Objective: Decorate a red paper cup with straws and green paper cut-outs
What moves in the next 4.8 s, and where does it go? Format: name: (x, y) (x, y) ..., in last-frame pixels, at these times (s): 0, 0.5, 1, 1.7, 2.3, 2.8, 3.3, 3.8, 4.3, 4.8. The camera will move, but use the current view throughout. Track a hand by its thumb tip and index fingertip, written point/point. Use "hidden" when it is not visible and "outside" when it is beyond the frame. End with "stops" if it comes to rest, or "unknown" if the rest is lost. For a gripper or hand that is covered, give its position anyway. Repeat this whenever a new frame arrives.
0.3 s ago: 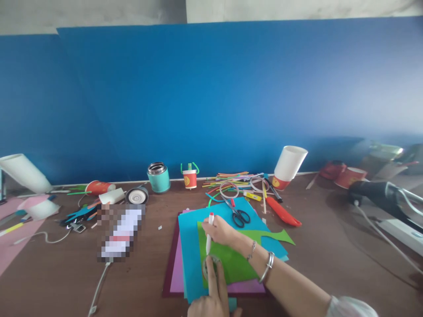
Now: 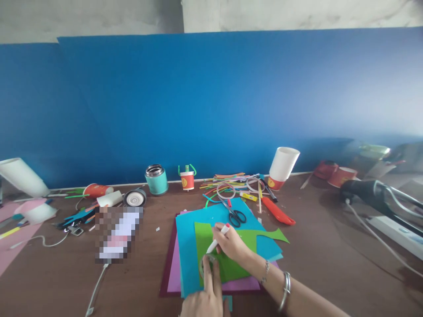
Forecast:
white marker with red end: (218, 239) (232, 249) (242, 282) outside outside (239, 298) (245, 257) (248, 241) stops
clear tape roll: (210, 266) (209, 266) (209, 268) (210, 270) (211, 270) (210, 269) (210, 268) (208, 261) (221, 266) (221, 269)
left hand: (215, 297)/(216, 263) (205, 299)/(214, 262) (195, 296)/(215, 263) (201, 271)/(214, 268) (199, 270)/(215, 269) (200, 270)/(215, 269) (194, 278)/(215, 268) (207, 276)/(213, 241) (216, 282)/(217, 242) (225, 286)/(221, 257)
right hand: (213, 229)/(216, 239) (226, 238)/(233, 252) (232, 267)/(244, 283) (212, 301)/(211, 311) (214, 296)/(211, 308) (231, 287)/(232, 299) (236, 245)/(243, 259) (245, 229)/(243, 242) (243, 226)/(242, 238) (245, 226)/(241, 238)

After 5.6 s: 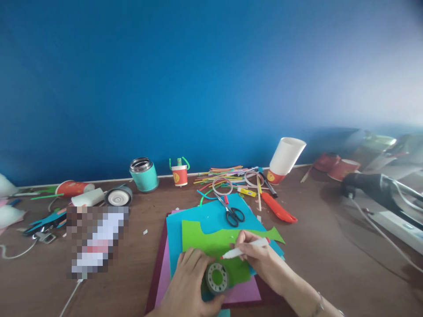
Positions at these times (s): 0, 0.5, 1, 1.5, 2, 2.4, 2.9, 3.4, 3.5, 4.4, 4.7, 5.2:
white marker with red end: (246, 248) (239, 279) (251, 287) (237, 299) (231, 310) (211, 259) (229, 263) (243, 243) (245, 241) (246, 241) (246, 242) (253, 248)
clear tape roll: (217, 278) (217, 277) (218, 277) (217, 277) (216, 276) (215, 280) (218, 277) (216, 277) (216, 277) (231, 273) stops
left hand: (217, 298)/(216, 266) (214, 296)/(217, 268) (213, 296)/(217, 268) (218, 296)/(217, 267) (220, 296)/(216, 269) (218, 292)/(215, 265) (220, 295)/(216, 269) (217, 295)/(216, 264) (218, 296)/(216, 265) (234, 290)/(229, 259) (232, 292)/(230, 259) (228, 289)/(229, 263)
right hand: (238, 243)/(244, 252) (233, 277)/(233, 282) (243, 276)/(242, 288) (231, 286)/(225, 294) (230, 283)/(227, 301) (219, 261)/(220, 271) (223, 264)/(227, 271) (241, 235)/(244, 245) (242, 232)/(244, 241) (242, 234)/(246, 242) (242, 235)/(246, 242) (247, 241)/(250, 252)

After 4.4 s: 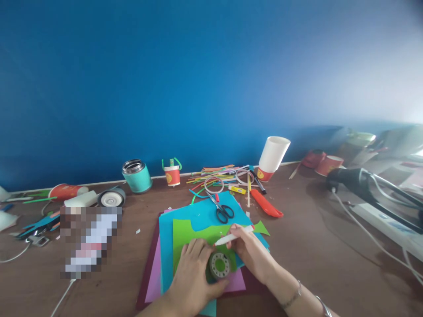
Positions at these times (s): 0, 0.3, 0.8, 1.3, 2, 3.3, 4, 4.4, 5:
white marker with red end: (233, 235) (233, 237) (238, 242) (240, 293) (228, 303) (235, 289) (251, 227) (241, 222) (228, 215)
clear tape roll: (219, 266) (219, 267) (219, 268) (219, 267) (217, 267) (217, 267) (208, 245) (201, 241) (180, 225)
green paper sheet: (206, 251) (206, 251) (206, 251) (206, 251) (206, 251) (206, 251) (206, 252) (204, 256) (195, 250)
blue paper sheet: (206, 242) (206, 242) (206, 242) (206, 242) (206, 242) (206, 242) (204, 244) (202, 246) (196, 244)
left hand: (222, 282)/(218, 254) (220, 284)/(219, 253) (217, 281)/(218, 257) (223, 285)/(218, 262) (219, 283)/(217, 263) (223, 281)/(218, 264) (212, 248)/(210, 243) (206, 238)/(205, 242) (180, 229)/(178, 213)
right hand: (230, 229)/(233, 237) (230, 230)/(233, 237) (233, 235)/(235, 245) (232, 277)/(227, 287) (222, 281)/(222, 290) (226, 274)/(226, 283) (248, 222)/(254, 228) (236, 217)/(242, 219) (227, 207)/(223, 210)

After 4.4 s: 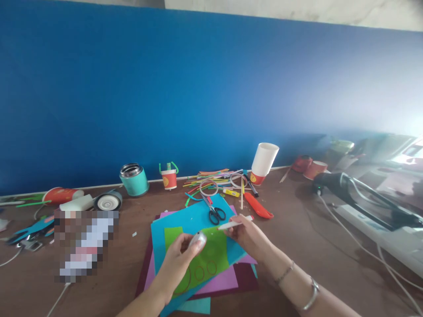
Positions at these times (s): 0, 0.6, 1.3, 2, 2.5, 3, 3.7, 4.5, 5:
white marker with red end: (235, 223) (222, 216) (223, 236) (222, 241) (221, 242) (219, 240) (220, 235) (221, 236) (223, 238)
clear tape roll: (197, 242) (176, 228) (171, 225) stops
green paper sheet: (199, 257) (191, 251) (186, 244) stops
blue paper sheet: (198, 247) (192, 246) (192, 240) stops
left hand: (201, 238)/(200, 243) (176, 231)/(174, 216) (196, 263)/(202, 235) (191, 260)/(201, 233) stops
right hand: (230, 219)/(235, 221) (222, 209)/(218, 212) (211, 234)/(219, 239) (212, 240)/(218, 243) (211, 240)/(219, 242) (209, 237)/(217, 241) (210, 231)/(217, 237) (212, 233)/(218, 238) (215, 236)/(220, 239)

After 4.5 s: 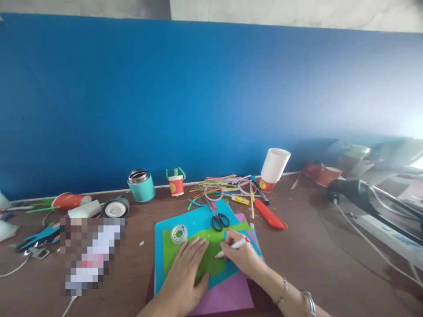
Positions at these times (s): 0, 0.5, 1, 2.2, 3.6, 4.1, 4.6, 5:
right hand: (223, 244)/(229, 250) (226, 248)/(232, 251) (226, 252)/(231, 253) (227, 250)/(233, 252) (227, 241)/(232, 246) (231, 246)/(235, 247) stops

